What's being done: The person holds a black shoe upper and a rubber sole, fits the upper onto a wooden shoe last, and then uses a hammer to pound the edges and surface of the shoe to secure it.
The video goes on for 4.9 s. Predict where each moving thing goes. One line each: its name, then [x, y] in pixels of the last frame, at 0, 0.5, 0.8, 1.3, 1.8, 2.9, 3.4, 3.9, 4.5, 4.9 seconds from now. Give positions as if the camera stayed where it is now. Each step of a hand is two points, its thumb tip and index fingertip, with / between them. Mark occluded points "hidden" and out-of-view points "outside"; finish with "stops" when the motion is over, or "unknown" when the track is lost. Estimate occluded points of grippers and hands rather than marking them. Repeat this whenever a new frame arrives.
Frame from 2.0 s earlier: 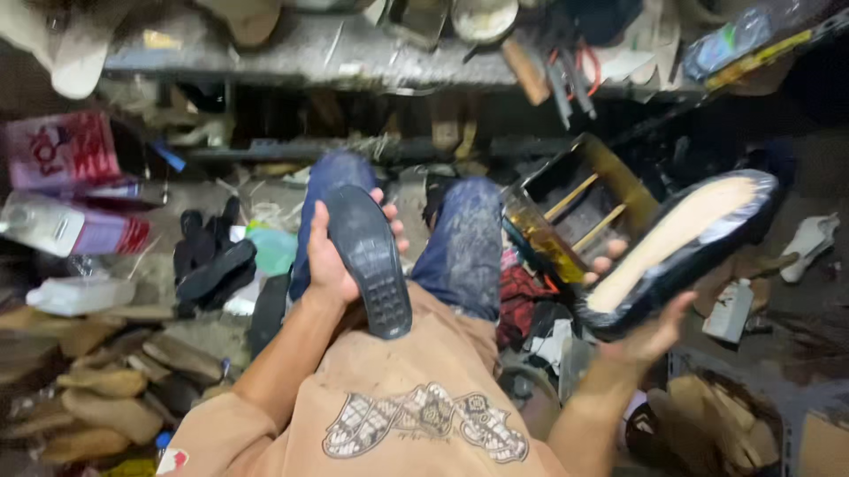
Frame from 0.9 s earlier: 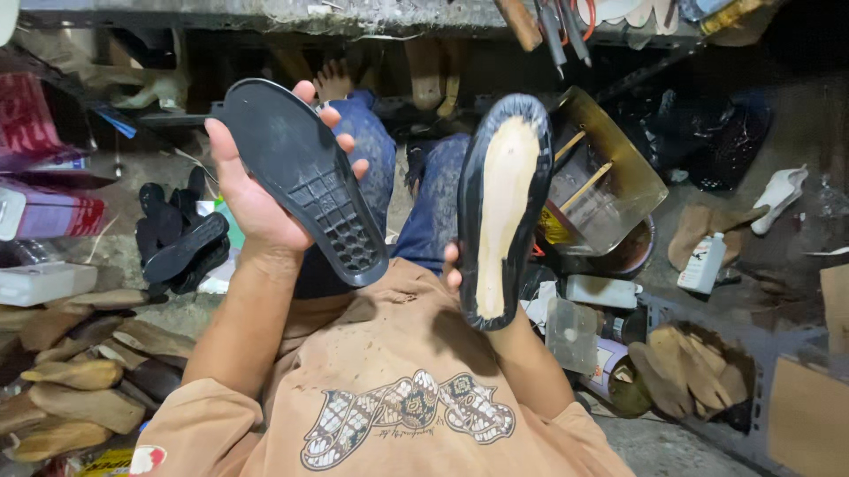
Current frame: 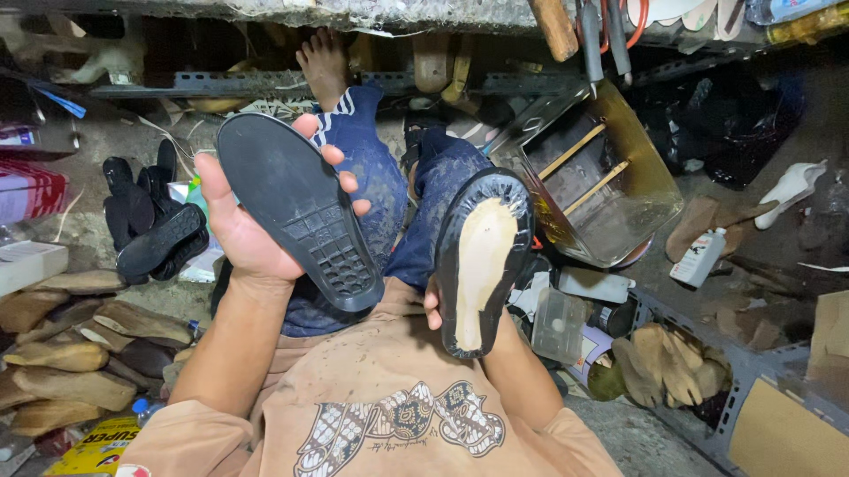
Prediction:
black rubber sole: [300, 209] [296, 208] [286, 195] [264, 202] [223, 229] [258, 215] [260, 217] [235, 221] [217, 260] [223, 265]
black shoe upper on wooden last: [483, 260] [472, 257] [479, 201] [453, 172] [385, 247] [500, 203] [499, 206] [463, 228] [324, 253] [331, 261]
left hand: [201, 163]/[310, 124] [194, 163]/[302, 122] [183, 158]/[280, 105] [153, 159]/[241, 99] [188, 284]/[224, 108] [133, 164]/[201, 106] [129, 165]/[199, 107] [137, 224]/[212, 105] [281, 313]/[245, 148] [292, 316]/[252, 159]
right hand: [492, 242]/[435, 281] [506, 282]/[428, 276] [515, 240]/[421, 254] [496, 208]/[409, 203] [384, 308]/[422, 241] [498, 260]/[487, 208] [501, 259]/[488, 207] [449, 293]/[474, 281] [365, 310]/[395, 248] [370, 314]/[398, 252]

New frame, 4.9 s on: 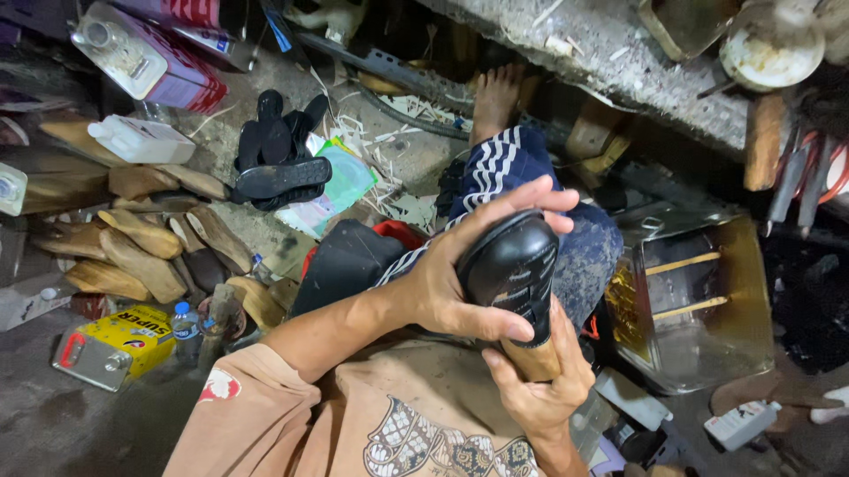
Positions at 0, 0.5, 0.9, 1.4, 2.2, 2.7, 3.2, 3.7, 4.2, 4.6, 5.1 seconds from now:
black rubber sole: [471, 261] [468, 262] [468, 259] [469, 258] [473, 257] [571, 370] [543, 410] [574, 412] [569, 411] [567, 415] [563, 421]
black shoe upper on wooden last: [515, 289] [513, 290] [514, 288] [513, 289] [517, 285] [596, 348] [568, 366] [590, 367] [585, 367] [579, 367] [582, 375]
left hand: [519, 334]/[541, 186] [518, 336]/[540, 187] [518, 334]/[535, 179] [518, 329]/[538, 183] [525, 304]/[532, 178] [593, 413]/[620, 330] [555, 413]/[585, 387] [582, 419]/[608, 377] [573, 408]/[602, 377] [557, 403]/[584, 374] [557, 419]/[582, 375]
right hand: [491, 343]/[551, 303] [490, 345]/[551, 305] [491, 344]/[550, 303] [493, 344]/[552, 305] [497, 344]/[558, 305] [606, 267]/[568, 289] [594, 260]/[557, 285] [569, 427]/[629, 439] [568, 414]/[615, 441] [555, 427]/[639, 406] [545, 441]/[720, 403]

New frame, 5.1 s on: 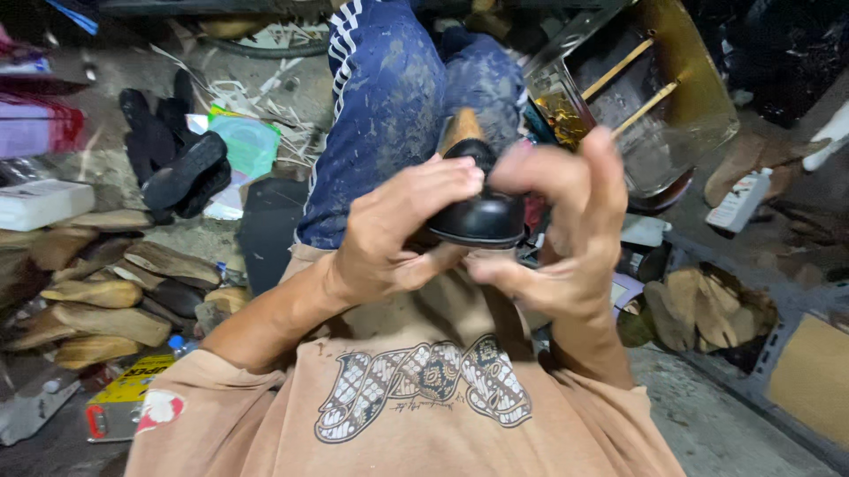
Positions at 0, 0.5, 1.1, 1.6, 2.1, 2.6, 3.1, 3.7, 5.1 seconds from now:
black rubber sole: [472, 241] [469, 175] [451, 190] [448, 167] [446, 158] [439, 186] [445, 173] [448, 167] [442, 227]
black shoe upper on wooden last: [472, 186] [448, 149] [438, 142] [441, 123] [432, 130] [427, 164] [432, 133] [440, 129] [439, 191]
left hand: [468, 243]/[473, 187] [425, 245]/[410, 176] [428, 224]/[408, 171] [425, 218]/[405, 173] [423, 220]/[406, 179] [427, 243]/[393, 222] [440, 194]/[437, 163] [440, 161]/[437, 131] [445, 231]/[433, 207]
right hand: [473, 272]/[603, 135] [503, 163]/[503, 60] [452, 194]/[472, 165] [445, 166]/[487, 69] [442, 168]/[464, 62] [435, 206]/[445, 112] [444, 191]/[438, 147] [433, 183]/[468, 107] [451, 244]/[460, 209]

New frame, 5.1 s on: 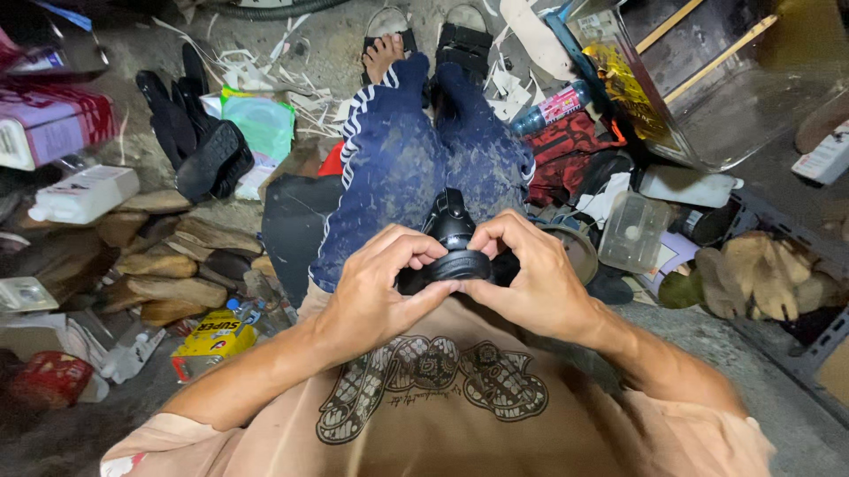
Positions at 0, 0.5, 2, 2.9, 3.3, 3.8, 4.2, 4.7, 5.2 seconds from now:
black rubber sole: [454, 272] [454, 247] [452, 253] [422, 386] [414, 379] [430, 251] [429, 260] [422, 265] [417, 274]
black shoe upper on wooden last: [451, 231] [450, 210] [447, 216] [415, 347] [404, 344] [415, 224] [418, 229] [407, 232] [404, 246]
left hand: [456, 281]/[443, 257] [457, 263]/[442, 234] [439, 258]/[436, 237] [414, 399]/[399, 343] [365, 431]/[316, 357] [372, 257]/[348, 216] [406, 273]/[376, 223] [418, 275]/[378, 224] [393, 292]/[378, 238]
right hand: [466, 280]/[475, 248] [468, 263]/[475, 230] [459, 269]/[484, 235] [447, 378]/[499, 314] [451, 336]/[465, 281] [476, 237]/[506, 192] [430, 262]/[458, 235] [419, 262]/[420, 261] [414, 254]/[409, 241]

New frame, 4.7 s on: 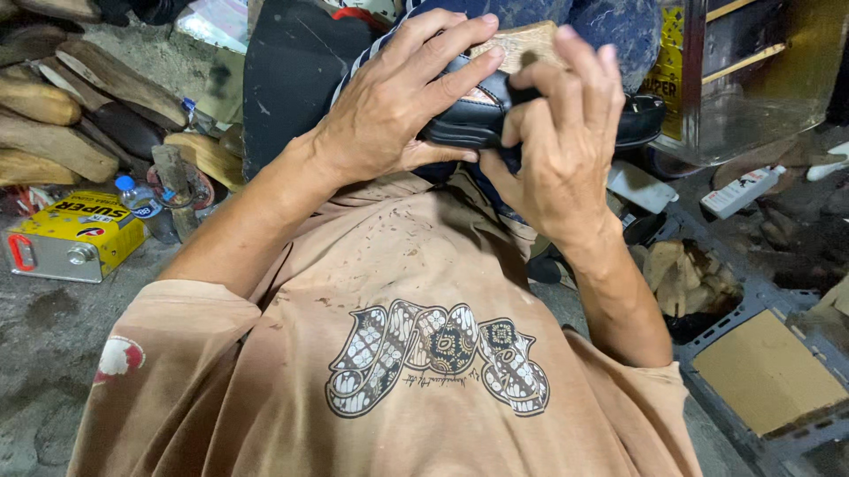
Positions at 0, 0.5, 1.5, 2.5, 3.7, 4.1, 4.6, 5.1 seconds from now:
black rubber sole: [511, 140] [512, 146] [536, 131] [534, 130] [542, 131] [544, 135] [534, 130] [542, 146]
black shoe upper on wooden last: [511, 90] [512, 101] [537, 88] [533, 89] [536, 89] [541, 93] [524, 91] [533, 98]
left hand: [489, 158]/[492, 59] [477, 161]/[490, 75] [503, 136]/[506, 66] [546, 135]/[523, 67] [541, 148]/[556, 76] [557, 141]/[562, 82] [540, 141]/[545, 87] [574, 158]/[595, 103]
right hand: [493, 143]/[519, 131] [496, 128]/[524, 94] [547, 137]/[593, 134] [545, 135]/[579, 138] [576, 141]/[638, 110] [558, 138]/[596, 139] [526, 142]/[641, 41] [584, 149]/[631, 127]

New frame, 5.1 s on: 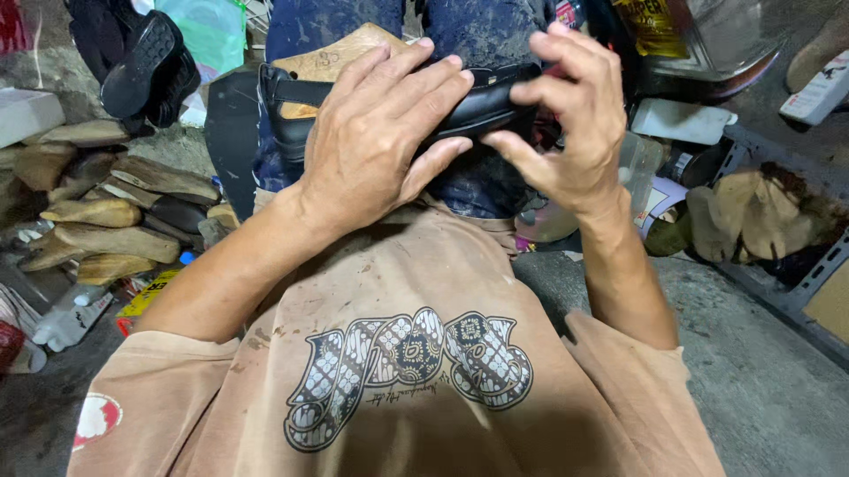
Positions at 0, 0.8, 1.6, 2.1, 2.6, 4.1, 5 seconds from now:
black rubber sole: [435, 138] [437, 141] [436, 140] [433, 141] [428, 139] [412, 130] [423, 133]
left hand: [470, 139]/[469, 78] [475, 133]/[465, 83] [488, 130]/[478, 81] [487, 134]/[476, 81] [468, 137]/[456, 76] [409, 141]/[377, 69] [436, 135]/[378, 89]
right hand: [483, 125]/[522, 87] [482, 139]/[526, 19] [486, 146]/[536, 21] [502, 147]/[526, 35] [469, 138]/[496, 118] [439, 129]/[473, 122] [440, 136]/[460, 26]

